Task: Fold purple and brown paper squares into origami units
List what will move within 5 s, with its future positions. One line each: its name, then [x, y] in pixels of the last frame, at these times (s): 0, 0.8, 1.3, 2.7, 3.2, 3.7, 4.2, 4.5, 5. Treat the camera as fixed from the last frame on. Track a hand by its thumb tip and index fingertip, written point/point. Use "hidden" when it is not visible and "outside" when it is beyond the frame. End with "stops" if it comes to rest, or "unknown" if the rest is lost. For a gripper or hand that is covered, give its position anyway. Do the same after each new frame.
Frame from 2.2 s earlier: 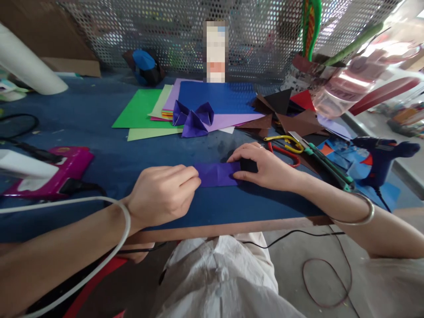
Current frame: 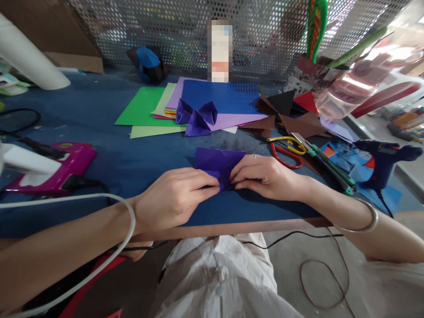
left hand: [203, 190]/[220, 192] [205, 198]/[217, 202] [212, 202]/[223, 202] [195, 160]/[205, 144] [198, 175]/[213, 186] [206, 180]/[211, 190] [211, 177]/[210, 184] [218, 174]/[214, 175] [218, 175]/[213, 177]
right hand: [236, 186]/[233, 190] [221, 177]/[229, 173] [222, 175]/[227, 160] [236, 180]/[223, 184] [236, 184]/[222, 187] [234, 194]/[218, 196] [235, 192]/[218, 195] [238, 191]/[221, 198] [240, 190]/[223, 198]

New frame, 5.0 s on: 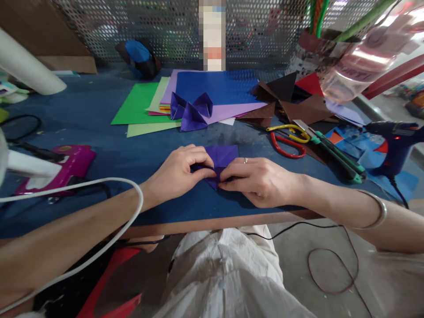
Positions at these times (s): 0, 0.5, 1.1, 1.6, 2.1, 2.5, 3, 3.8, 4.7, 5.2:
purple origami paper: [219, 163] [219, 162] [213, 161] [213, 161] [211, 159] [210, 144] [201, 128] [212, 134] [213, 148] [209, 150]
left hand: [215, 170]/[210, 172] [214, 170]/[208, 170] [211, 204]/[215, 185] [211, 173]/[209, 140] [214, 168]/[203, 160] [215, 154]/[202, 143] [187, 122]/[182, 116] [198, 145]/[204, 127] [201, 150]/[198, 149] [201, 152]/[201, 154]
right hand: [237, 184]/[220, 192] [236, 183]/[220, 190] [237, 174]/[223, 180] [238, 176]/[223, 180] [225, 177]/[222, 171] [215, 161]/[223, 135] [195, 147]/[212, 149] [211, 152]/[223, 155] [222, 160]/[201, 143] [210, 163]/[209, 155]

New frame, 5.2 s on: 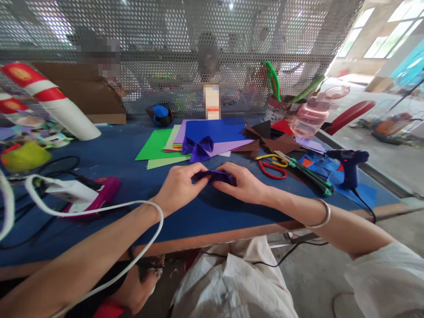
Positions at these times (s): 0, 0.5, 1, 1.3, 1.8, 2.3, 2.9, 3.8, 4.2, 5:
purple origami paper: [214, 175] [218, 175] [212, 176] [207, 171] [208, 173] [211, 176] [211, 174] [216, 171] [215, 170] [218, 166]
left hand: [208, 176]/[208, 178] [218, 181]/[213, 180] [222, 179]/[215, 184] [219, 175]/[212, 178] [218, 179]/[215, 177] [218, 180]/[216, 175] [224, 176]/[219, 172] [221, 177]/[218, 181] [222, 177]/[216, 185] [216, 173]/[213, 184]
right hand: [215, 184]/[214, 178] [222, 179]/[224, 181] [219, 178]/[219, 176] [222, 179]/[217, 165] [219, 181]/[215, 183] [219, 179]/[220, 184] [221, 178]/[220, 181] [222, 174]/[225, 186] [220, 173]/[224, 186] [220, 171]/[232, 185]

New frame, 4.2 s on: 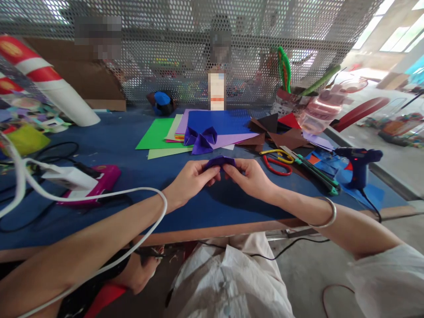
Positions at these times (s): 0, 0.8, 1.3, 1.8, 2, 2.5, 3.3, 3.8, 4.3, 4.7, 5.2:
purple origami paper: [219, 163] [222, 159] [221, 158] [219, 170] [218, 169] [217, 168] [218, 158] [218, 156] [223, 176] [223, 170] [221, 174]
left hand: [226, 170]/[219, 179] [219, 166]/[216, 177] [219, 166]/[217, 172] [219, 171]/[220, 176] [218, 170]/[215, 180] [216, 171]/[215, 177] [214, 161]/[207, 174] [212, 160]/[210, 171] [218, 181]/[216, 184] [215, 170]/[218, 167] [218, 172]/[217, 175]
right hand: [224, 166]/[227, 180] [224, 164]/[236, 179] [223, 164]/[235, 179] [222, 177]/[227, 191] [222, 177]/[231, 188] [222, 178]/[236, 187] [225, 168]/[228, 182] [225, 168]/[229, 181] [224, 174]/[215, 164] [225, 174]/[222, 170] [225, 173]/[225, 173]

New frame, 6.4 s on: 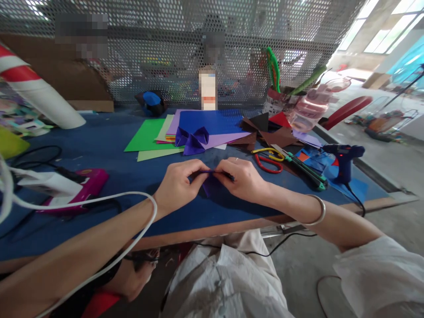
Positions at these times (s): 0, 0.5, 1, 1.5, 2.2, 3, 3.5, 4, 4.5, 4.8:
purple origami paper: [209, 178] [207, 176] [208, 171] [206, 171] [202, 170] [202, 166] [206, 154] [193, 143] [192, 137] [192, 137]
left hand: [208, 173]/[211, 176] [206, 167]/[207, 170] [204, 164]/[205, 164] [201, 166]/[202, 163] [204, 169]/[211, 170] [203, 167]/[208, 166] [182, 143]/[176, 145] [181, 149]/[181, 148] [189, 154]/[190, 153] [193, 158]/[195, 156]
right hand: [217, 172]/[217, 178] [216, 170]/[214, 171] [219, 164]/[215, 164] [220, 166]/[217, 165] [215, 174]/[218, 176] [216, 170]/[219, 173] [219, 157]/[223, 159] [203, 145]/[204, 146] [208, 135]/[208, 136] [253, 145]/[239, 137]

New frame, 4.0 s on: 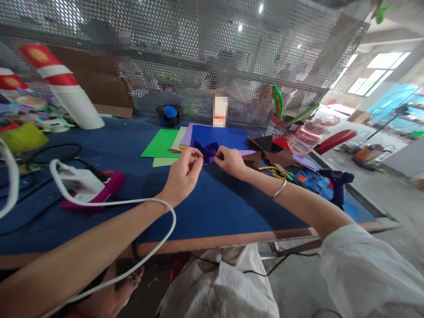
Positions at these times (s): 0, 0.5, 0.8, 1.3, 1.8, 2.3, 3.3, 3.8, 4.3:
brown folded paper: [252, 156] [252, 156] [249, 157] [231, 159] [225, 171] [224, 172] [222, 176] [220, 171] [223, 167]
brown folded paper: hidden hidden hidden hidden hidden [254, 141] [230, 164] [233, 163] [228, 162]
left hand: [203, 160]/[201, 159] [208, 165]/[208, 164] [212, 169]/[212, 167] [217, 166]/[208, 149] [214, 168]/[214, 168] [210, 169]/[213, 165] [214, 175]/[214, 172] [212, 171]/[212, 167] [215, 171]/[214, 166]
right hand: [215, 158]/[216, 159] [221, 149]/[220, 150] [259, 162]/[247, 154] [239, 158]/[230, 155] [255, 144]/[248, 144] [260, 141]/[258, 143] [238, 169]/[234, 163] [249, 166]/[235, 156] [236, 179]/[223, 173]

